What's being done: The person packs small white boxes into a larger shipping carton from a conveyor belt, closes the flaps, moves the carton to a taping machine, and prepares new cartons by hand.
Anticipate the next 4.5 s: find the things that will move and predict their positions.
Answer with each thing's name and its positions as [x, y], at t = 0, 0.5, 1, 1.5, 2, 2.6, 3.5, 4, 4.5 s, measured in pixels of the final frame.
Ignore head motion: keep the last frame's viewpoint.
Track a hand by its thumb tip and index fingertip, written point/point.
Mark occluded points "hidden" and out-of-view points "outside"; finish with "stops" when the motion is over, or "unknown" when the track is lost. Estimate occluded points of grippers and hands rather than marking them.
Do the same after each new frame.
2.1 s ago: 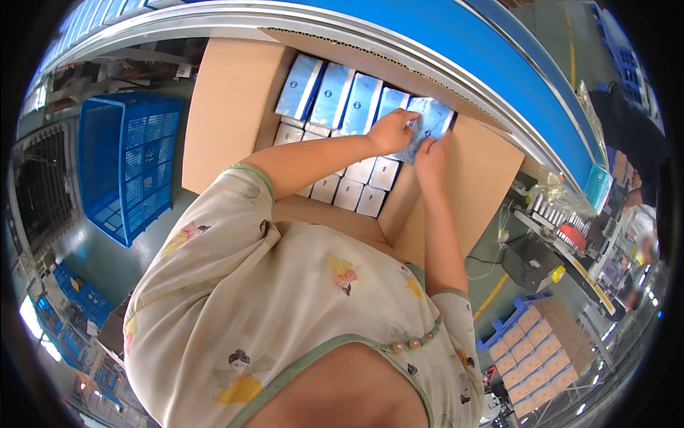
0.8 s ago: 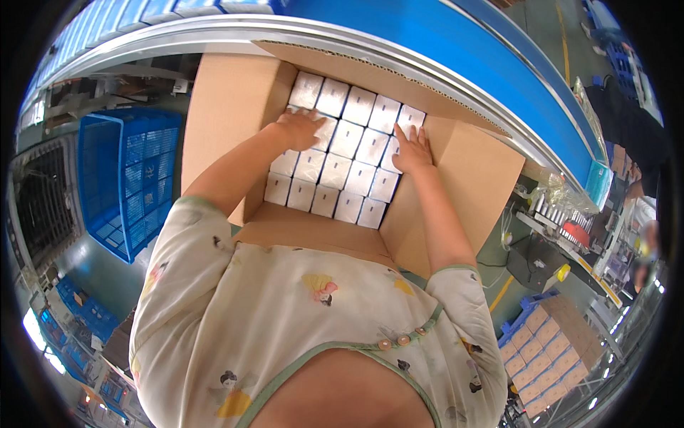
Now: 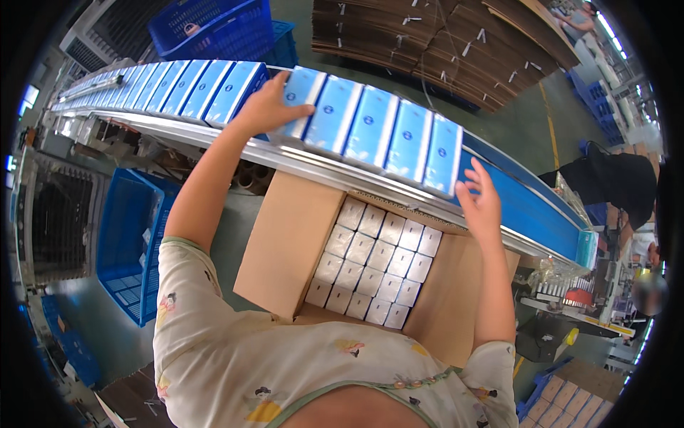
row of five blue-and-white packs: [371, 126] [459, 154] [355, 318] [362, 320] stops
row of five blue-and-white packs: hidden hidden [235, 89] [235, 89] [285, 101] [383, 141] [370, 286] [373, 292] [373, 292]
row of five blue-and-white packs: hidden hidden hidden hidden hidden hidden hidden [232, 88] [327, 127]
left hand: [313, 108]/[283, 73] [377, 130]/[324, 71] [344, 276]/[332, 270] [252, 128]/[236, 106] [232, 83]/[219, 83] [311, 112]/[283, 63] [359, 259]/[342, 256] [225, 107]/[226, 101] [261, 84]/[252, 69]
right hand: [458, 185]/[472, 161] [500, 192]/[542, 154] [395, 300]/[402, 298] [381, 298]/[382, 285] [432, 246]/[430, 232] [455, 158]/[479, 138] [400, 258]/[399, 261] [400, 274]/[403, 273] [448, 163]/[457, 141]

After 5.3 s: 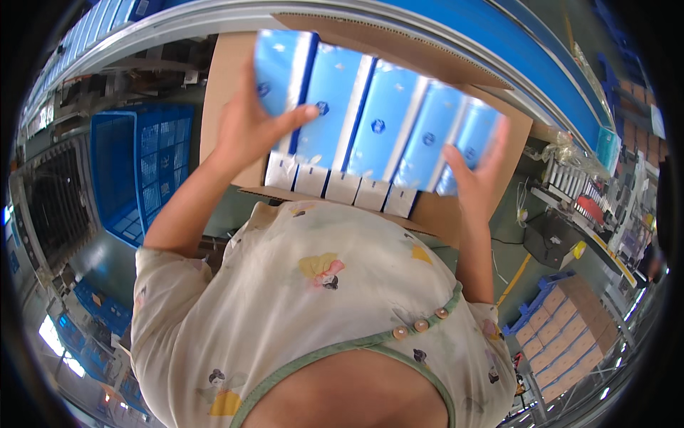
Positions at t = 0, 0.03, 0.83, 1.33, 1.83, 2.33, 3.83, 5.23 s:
brown cardboard shipping carton: [358, 139] [358, 139] [358, 139] [358, 139] [358, 139] [358, 139] [361, 132] [342, 122]
row of five blue-and-white packs: [382, 120] [376, 119] [363, 109] [363, 109] [363, 109] [363, 109] [363, 109] hidden
row of five blue-and-white packs: hidden hidden outside outside outside [398, 0] [381, 77] hidden
left hand: [315, 113]/[263, 46] [320, 108]/[277, 58] outside outside/[112, 3] outside outside [357, 55]/[358, 34] [255, 188]/[242, 157]
right hand: [447, 148]/[503, 116] [434, 141]/[478, 112] [387, 98]/[390, 95] [406, 116]/[406, 100] outside [505, 62]/[561, 57] [391, 256]/[385, 237] [360, 170]/[374, 142]

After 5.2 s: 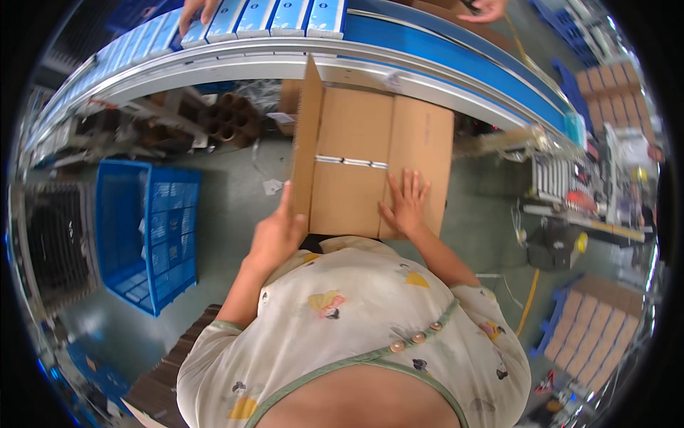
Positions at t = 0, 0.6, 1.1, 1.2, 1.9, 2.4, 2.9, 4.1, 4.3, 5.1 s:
brown cardboard shipping carton: [363, 164] [384, 167] [413, 180] [429, 188] [395, 197] [446, 205] [537, 238] [582, 158] [584, 155] [593, 158]
left hand: [303, 216]/[288, 189] [340, 187]/[327, 161] [399, 240]/[402, 245] [442, 257]/[439, 265] [347, 140]/[336, 142] [413, 144]/[392, 151] [539, 181]/[523, 179] [562, 140]/[554, 134] [566, 144]/[559, 133] [533, 202]/[527, 204]
right hand: [384, 204]/[394, 176] [380, 187]/[394, 166] [424, 194]/[427, 173] [440, 199]/[440, 180] [443, 201]/[435, 201] [484, 226]/[469, 222] [553, 274]/[545, 265] [585, 164]/[586, 157] [583, 165]/[585, 155] [562, 198]/[557, 193]

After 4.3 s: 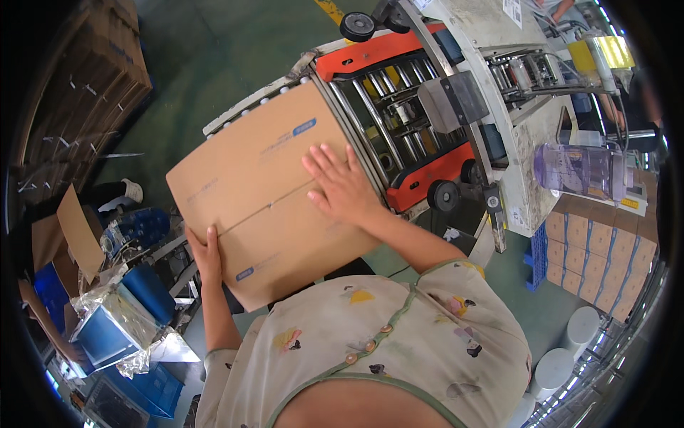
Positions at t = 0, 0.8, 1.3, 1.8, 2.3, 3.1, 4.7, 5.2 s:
brown cardboard shipping carton: [273, 200] [360, 129] hidden hidden hidden hidden hidden hidden
left hand: [211, 227]/[192, 218] [268, 303]/[268, 303] [284, 365]/[284, 362] outside outside outside unknown
right hand: [316, 194]/[311, 158] [280, 309]/[274, 300] [265, 334]/[261, 328] [266, 410]/[264, 407] outside outside unknown

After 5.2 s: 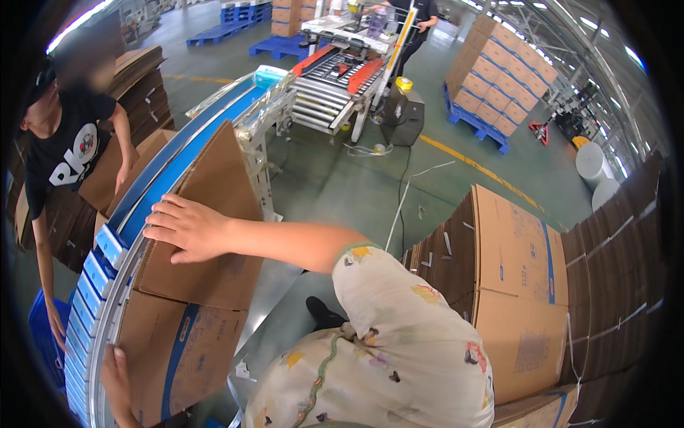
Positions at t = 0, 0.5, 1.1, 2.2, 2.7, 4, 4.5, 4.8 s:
brown cardboard shipping carton: [192, 289] [166, 295] [196, 290] [215, 260] [198, 292] [196, 319] [210, 323] [224, 302]
left hand: [121, 351]/[118, 349] [99, 369]/[92, 349] [223, 297]/[210, 274] [170, 342]/[178, 322] [201, 378]/[188, 367] [172, 363]/[154, 362] [202, 348]/[185, 363] [210, 354]/[204, 355]
right hand: [175, 266]/[154, 234] [236, 251]/[253, 235] [226, 294]/[252, 287] [230, 193]/[222, 177] [246, 153]/[234, 169] [238, 236]/[243, 229] [235, 231]/[243, 223] [271, 217]/[283, 214]

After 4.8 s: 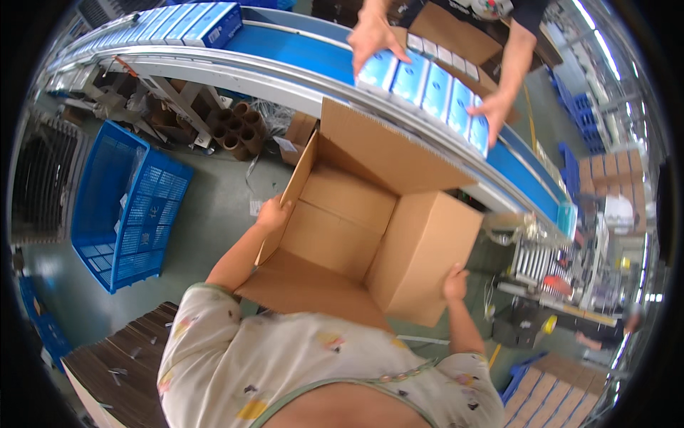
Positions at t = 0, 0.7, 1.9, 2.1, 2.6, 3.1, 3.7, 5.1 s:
brown cardboard shipping carton: [358, 219] [378, 226] [367, 228] [365, 224] [359, 218] [360, 214] [355, 204] [359, 202]
left hand: [290, 203]/[286, 192] [295, 180]/[293, 163] [299, 217]/[296, 189] [275, 288]/[286, 251] [279, 278]/[284, 247] [283, 262]/[279, 246] [277, 263]/[275, 243] [292, 254]/[295, 238]
right hand: [450, 262]/[450, 269] [358, 321]/[359, 310] [348, 326]/[355, 297] [351, 317]/[358, 282] [351, 308]/[353, 276] [352, 287]/[361, 284] [352, 289]/[356, 284] [409, 259]/[411, 250]

